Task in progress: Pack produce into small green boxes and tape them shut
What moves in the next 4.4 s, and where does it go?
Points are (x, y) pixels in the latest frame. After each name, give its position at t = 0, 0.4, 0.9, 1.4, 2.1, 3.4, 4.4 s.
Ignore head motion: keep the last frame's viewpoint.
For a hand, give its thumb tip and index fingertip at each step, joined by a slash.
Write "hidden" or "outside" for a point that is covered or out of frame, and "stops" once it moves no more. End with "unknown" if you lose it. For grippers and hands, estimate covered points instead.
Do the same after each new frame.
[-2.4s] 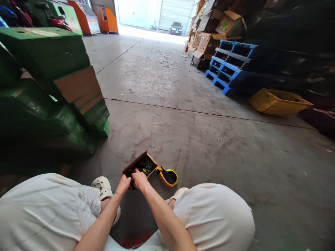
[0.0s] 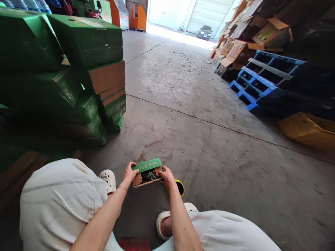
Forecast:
yellow tape dispenser: (178, 188) (178, 188) (178, 188) (178, 188) (178, 188) hidden (177, 163)
left hand: (138, 170)/(135, 164) (137, 170)/(136, 162) (138, 171)/(140, 162) (148, 183)/(150, 161) (143, 182)/(150, 162) (143, 184)/(150, 164) (144, 184)/(153, 164)
right hand: (156, 170)/(159, 165) (157, 176)/(160, 160) (154, 165)/(154, 158) (154, 169)/(153, 159) (157, 185)/(150, 161) unknown

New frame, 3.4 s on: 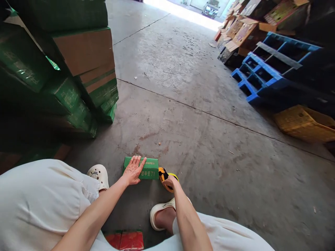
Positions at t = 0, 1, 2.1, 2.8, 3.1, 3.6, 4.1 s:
small green cardboard box: (142, 168) (145, 167) (147, 162) (155, 169) (153, 167) stops
yellow tape dispenser: hidden (174, 159) (153, 152) (154, 159) (152, 159) (150, 160) hidden
left hand: (138, 179)/(146, 158) (139, 178)/(149, 158) (138, 171)/(145, 154) (146, 175)/(152, 154) (138, 157)/(139, 153) (143, 151)/(142, 156) (143, 155)/(141, 156)

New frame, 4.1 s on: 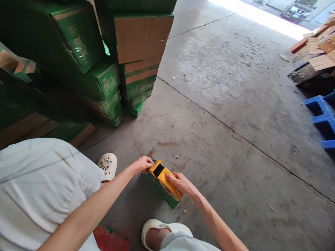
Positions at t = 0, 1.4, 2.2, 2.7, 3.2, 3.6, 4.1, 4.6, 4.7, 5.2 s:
yellow tape dispenser: hidden (170, 190) (170, 188) (171, 190) (172, 192) (171, 193) (173, 192) (175, 197) (180, 201) (183, 202)
left hand: (157, 168)/(153, 167) (141, 154)/(141, 156) (148, 164)/(148, 159) (151, 166)/(155, 170) (152, 187)/(163, 162) (153, 183)/(161, 166) (149, 191)/(162, 166) stops

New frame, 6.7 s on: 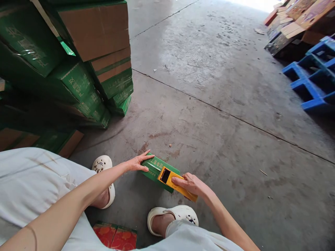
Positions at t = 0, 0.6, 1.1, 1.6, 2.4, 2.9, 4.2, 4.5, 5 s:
small green cardboard box: (160, 173) (160, 174) (159, 173) (160, 173) (158, 175) (157, 174) (160, 173) (154, 176) (151, 174)
yellow tape dispenser: (177, 183) (177, 185) (197, 200) (193, 198) (204, 221) (190, 200) (214, 203) (203, 196) (173, 212)
left hand: (149, 172)/(154, 156) (157, 188)/(166, 161) (157, 184)/(167, 164) (157, 183)/(166, 165) (163, 192)/(177, 175) (163, 192)/(177, 175) (144, 182)/(151, 161) (150, 174)/(146, 164) (157, 183)/(157, 180)
right hand: (171, 178)/(183, 187) (170, 178)/(180, 185) (190, 193)/(203, 203) (186, 191)/(195, 197) (200, 214)/(209, 226) (186, 197)/(191, 199) (211, 194)/(225, 211) (192, 189)/(215, 204) (168, 209)/(181, 216)

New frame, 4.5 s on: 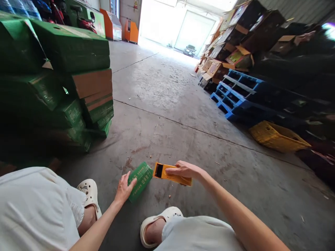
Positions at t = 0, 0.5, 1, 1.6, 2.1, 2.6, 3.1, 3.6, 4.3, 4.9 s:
small green cardboard box: (140, 181) (137, 180) (137, 180) (137, 180) (137, 180) (137, 180) (138, 178) (137, 176) (133, 172) (132, 171)
yellow tape dispenser: (172, 174) (156, 190) (155, 196) (163, 193) (156, 194) (153, 191) (153, 191) (152, 188) (160, 196) (161, 194)
left hand: (136, 179)/(132, 173) (143, 179)/(143, 179) (145, 181)/(143, 183) (135, 167)/(134, 169) (129, 164)/(129, 165) (131, 169)/(131, 170) (128, 173)/(132, 166) (133, 195)/(136, 171) (126, 182)/(127, 162) (125, 181)/(126, 162)
right hand: (166, 172)/(179, 177) (152, 186)/(162, 194) (150, 196)/(161, 199) (156, 191)/(168, 198) (149, 189)/(158, 200) (146, 186)/(154, 198) (145, 186)/(154, 197) (146, 183)/(153, 195) (154, 191)/(162, 203) (155, 186)/(162, 200)

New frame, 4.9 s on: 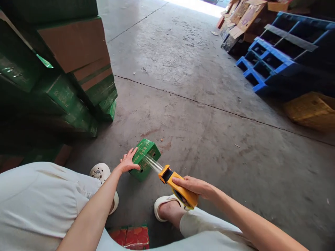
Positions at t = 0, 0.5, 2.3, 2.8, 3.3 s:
small green cardboard box: (144, 160) (142, 158) (145, 168) (142, 166) (140, 165)
yellow tape dispenser: (178, 187) hidden (153, 169) (177, 183) (169, 177)
left hand: (138, 168)/(137, 148) (135, 163)/(134, 148) (141, 170)/(135, 159) unknown

